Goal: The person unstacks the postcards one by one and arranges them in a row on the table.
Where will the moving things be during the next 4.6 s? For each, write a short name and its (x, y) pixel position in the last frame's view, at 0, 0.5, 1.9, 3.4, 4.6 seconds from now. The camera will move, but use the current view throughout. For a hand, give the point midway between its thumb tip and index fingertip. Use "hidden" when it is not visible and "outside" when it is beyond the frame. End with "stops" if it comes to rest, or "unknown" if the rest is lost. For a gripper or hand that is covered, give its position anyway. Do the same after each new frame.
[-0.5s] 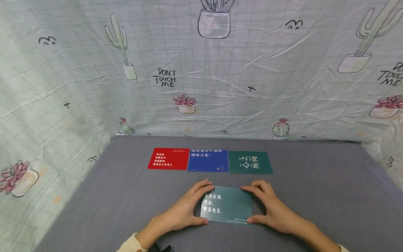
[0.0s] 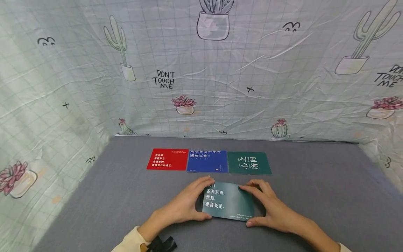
dark teal postcard with several lines of white text: (229, 202) (240, 191) (277, 169) (295, 165) (292, 166)
left hand: (212, 199) (223, 191) (257, 170) (278, 165) (276, 166)
right hand: (242, 204) (252, 196) (290, 173) (308, 166) (306, 168)

